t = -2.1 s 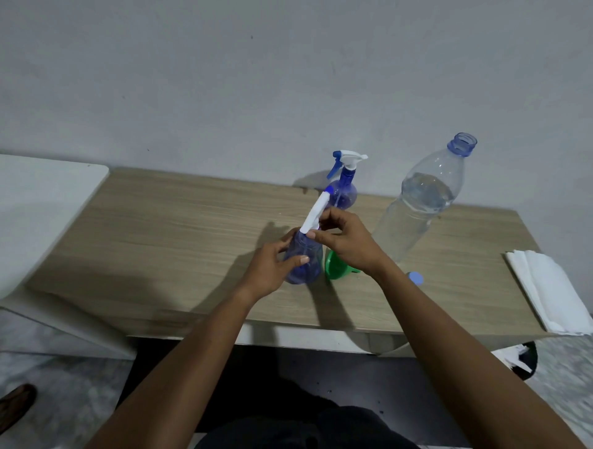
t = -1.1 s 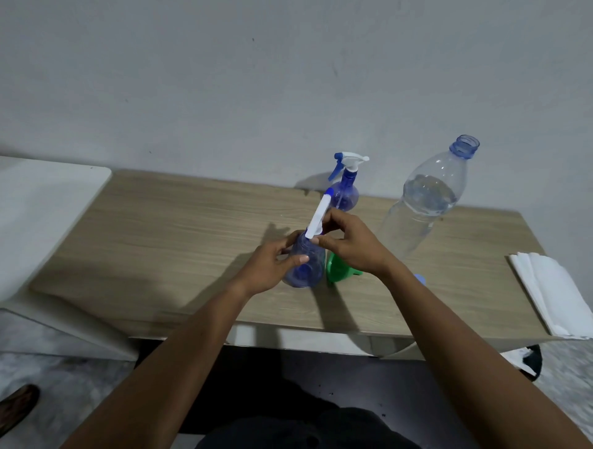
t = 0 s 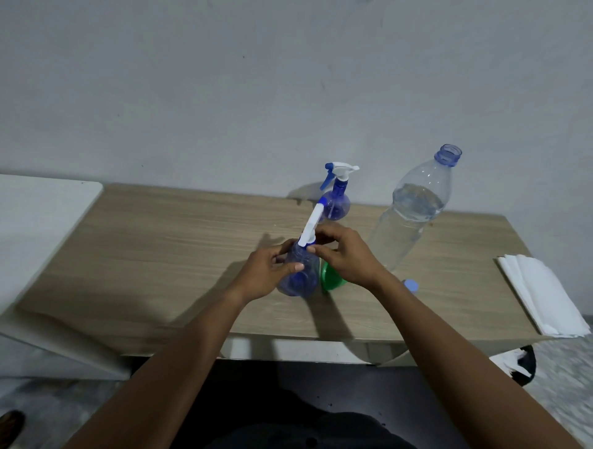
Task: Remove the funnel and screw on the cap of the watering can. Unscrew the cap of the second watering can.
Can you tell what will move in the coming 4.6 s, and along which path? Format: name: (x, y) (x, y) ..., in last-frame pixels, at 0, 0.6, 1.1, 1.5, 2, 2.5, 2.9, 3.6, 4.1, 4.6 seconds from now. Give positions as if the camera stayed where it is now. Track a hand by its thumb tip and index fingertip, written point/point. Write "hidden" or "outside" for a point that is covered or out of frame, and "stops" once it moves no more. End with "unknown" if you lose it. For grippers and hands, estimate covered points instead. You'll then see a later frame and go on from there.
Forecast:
tall blue spray bottle: (300, 272) (281, 318) (277, 341) (276, 340) (277, 339) (281, 282) (296, 210) (297, 193) stops
white spray head with dark blue trigger: (311, 225) (292, 241) (276, 266) (277, 264) (278, 263) (280, 209) (295, 156) (299, 151) stops
small round blue spray bottle: (336, 204) (336, 204) (336, 204) (336, 204) (336, 204) (336, 204) (336, 204) (332, 205) (304, 231) (284, 292)
white spray head with light blue trigger: (341, 170) (341, 170) (341, 170) (341, 170) (341, 170) (341, 170) (341, 170) (341, 175) (313, 195) (282, 252)
left hand: (301, 266)/(303, 241) (285, 295)/(286, 286) (280, 306)/(272, 312) (279, 307)/(273, 313) (281, 305)/(274, 310) (279, 269)/(282, 252) (304, 205)/(297, 193) (311, 186)/(300, 176) (290, 232)/(291, 216) (277, 286)/(281, 272)
right hand: (310, 247)/(305, 237) (284, 260)/(284, 247) (269, 274)/(270, 285) (269, 276)/(272, 282) (270, 274)/(275, 280) (283, 234)/(283, 233) (317, 180)/(319, 177) (338, 188)/(346, 180) (304, 213)/(315, 199) (277, 274)/(291, 262)

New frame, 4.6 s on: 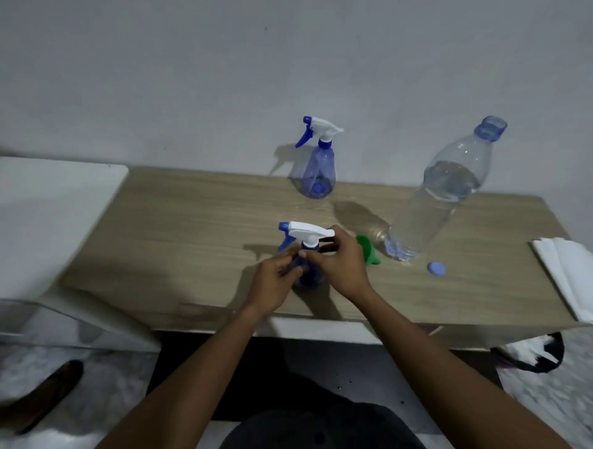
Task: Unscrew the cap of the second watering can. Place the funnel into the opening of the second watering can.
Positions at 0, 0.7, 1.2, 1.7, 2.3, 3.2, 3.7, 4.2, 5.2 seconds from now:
small round blue spray bottle: (308, 273) (307, 276) (309, 279) (308, 279) (308, 278) (307, 277) (307, 276) (310, 265) (312, 261)
white spray head with light blue trigger: (307, 233) (308, 242) (309, 242) (311, 238) (311, 237) (310, 235) (311, 231) (341, 138) (325, 208)
left hand: (300, 267)/(304, 254) (301, 275)/(303, 258) (301, 276)/(306, 257) (300, 276)/(306, 261) (302, 275)/(307, 258) (301, 274)/(308, 261) (307, 269)/(312, 262) (308, 259)/(312, 247) (313, 256)/(312, 252)
right hand: (301, 255)/(315, 244) (310, 263)/(319, 253) (303, 266)/(310, 252) (312, 266)/(310, 254) (317, 262)/(310, 254) (318, 260)/(310, 247) (316, 258)/(307, 245) (339, 177)/(336, 160) (341, 212)/(338, 209)

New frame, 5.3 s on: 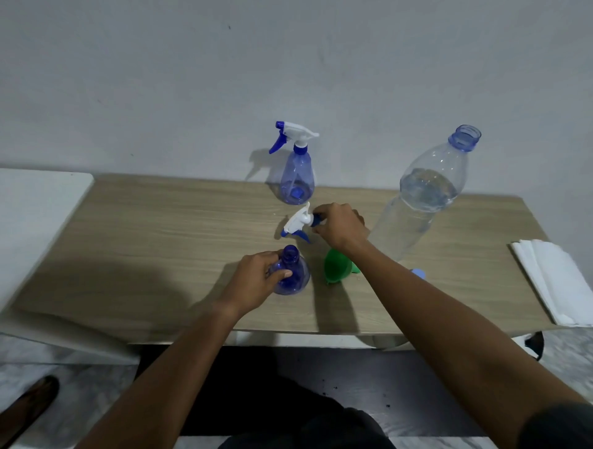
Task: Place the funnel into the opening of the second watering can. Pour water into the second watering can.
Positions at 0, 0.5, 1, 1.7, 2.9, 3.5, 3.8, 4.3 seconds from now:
small round blue spray bottle: (290, 274) (292, 273) (292, 274) (317, 283) (350, 277) stops
white spray head with light blue trigger: (298, 221) (298, 234) stops
green plastic funnel: (338, 265) (338, 265) (339, 264) (364, 238) (354, 238) stops
large clear plastic water bottle: (423, 197) (423, 197) (423, 197) (423, 197) (423, 197) (419, 198) (421, 201) (458, 236)
left hand: (291, 270)/(287, 268) (290, 271)/(288, 268) (288, 272)/(288, 270) (315, 279)/(305, 287) (346, 271)/(342, 261) (347, 266)/(340, 261) (347, 265)/(339, 259) (349, 269)/(338, 266)
right hand: (315, 226)/(312, 222) (313, 243)/(312, 231) (325, 274)/(339, 239) (352, 248)/(358, 219) (402, 223)/(451, 190) (390, 205)/(439, 179) (393, 202)/(439, 181) (432, 244)/(468, 203)

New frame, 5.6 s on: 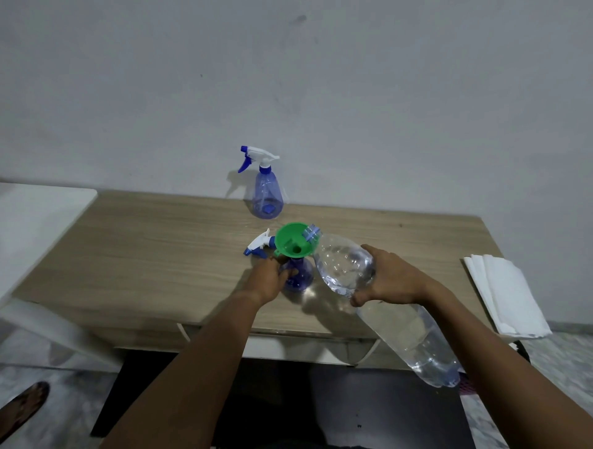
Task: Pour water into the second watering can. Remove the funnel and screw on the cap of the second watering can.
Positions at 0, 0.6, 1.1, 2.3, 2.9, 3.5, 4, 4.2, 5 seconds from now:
small round blue spray bottle: (297, 275) (298, 275) (298, 275) (297, 276) (297, 276) (297, 275) (297, 281) (298, 290) (275, 290)
green plastic funnel: (296, 241) (296, 241) (296, 241) (296, 241) (296, 241) (296, 241) (296, 241) (296, 241) (311, 269)
large clear plastic water bottle: (385, 305) (392, 307) (395, 306) (399, 307) (384, 278) (371, 217) stops
left hand: (288, 272)/(291, 261) (288, 271)/(291, 261) (287, 270)/(292, 259) (293, 272)/(294, 260) (294, 272)/(295, 262) (295, 270)/(287, 262) (298, 275)/(295, 267) (297, 283)/(296, 275) (271, 287)/(274, 283)
right hand: (352, 303)/(348, 267) (358, 306)/(349, 270) (362, 304)/(355, 273) (366, 304)/(363, 279) (365, 285)/(356, 242) (352, 215)/(388, 198) (353, 247)/(391, 235) (306, 284)/(325, 245) (307, 289)/(319, 256)

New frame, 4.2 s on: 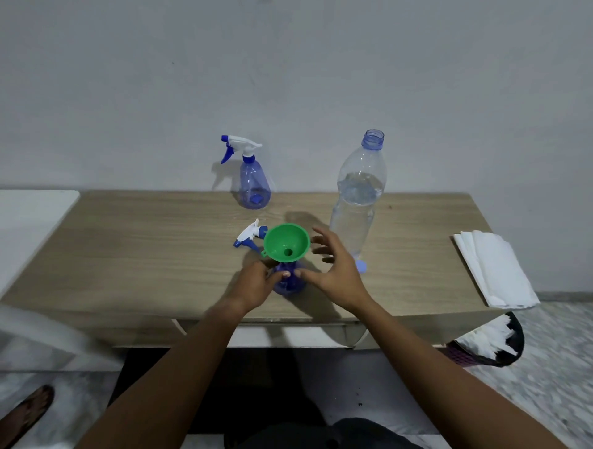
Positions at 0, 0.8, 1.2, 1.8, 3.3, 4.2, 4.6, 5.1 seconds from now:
small round blue spray bottle: (289, 278) (266, 279) (264, 278) (261, 272) stops
white spray head with light blue trigger: (249, 233) (249, 233) (249, 233) (249, 233) (252, 162) (263, 173) (251, 223) (267, 212)
green plastic funnel: (286, 243) (296, 257) (294, 263) (272, 266) stops
left hand: (288, 271)/(287, 263) (261, 276)/(265, 272) (259, 275)/(262, 266) (257, 269)/(259, 258) (253, 271)/(257, 266) (254, 272)/(257, 258) (253, 273)/(258, 262) (255, 272)/(258, 256)
right hand: (295, 271)/(312, 231) (298, 276)/(308, 242) (298, 281)/(308, 240) (266, 229)/(274, 212) (256, 181)/(258, 174) (258, 196)/(263, 183) (249, 242)/(256, 232) (260, 229)/(274, 226)

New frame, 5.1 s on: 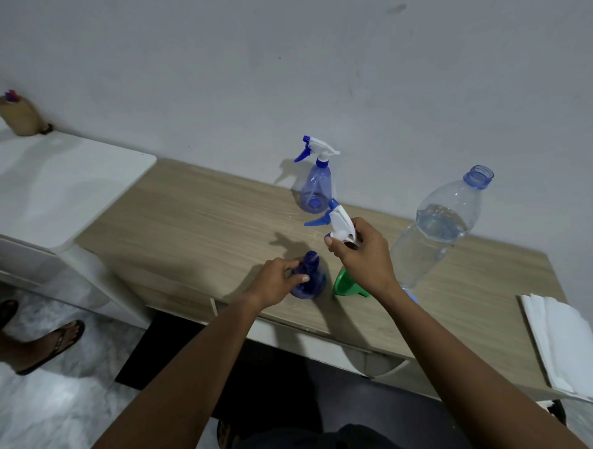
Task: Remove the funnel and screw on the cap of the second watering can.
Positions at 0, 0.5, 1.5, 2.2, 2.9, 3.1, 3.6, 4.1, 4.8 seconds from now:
white spray head with light blue trigger: (340, 223) (312, 236) (307, 241) (314, 244) stops
left hand: (305, 277)/(311, 262) (303, 277)/(303, 278) (303, 279)/(306, 281) (296, 277)/(300, 279) (305, 276)/(307, 261) (304, 277)/(310, 264) (298, 278)/(302, 279) (304, 277)/(308, 266) (304, 277)/(307, 271)
right hand: (327, 238)/(340, 239) (305, 254)/(317, 248) (303, 256)/(318, 253) (292, 261)/(316, 250) (312, 262)/(306, 257) (308, 265)/(313, 260) (299, 261)/(319, 261) (311, 264)/(305, 257) (306, 263)/(307, 257)

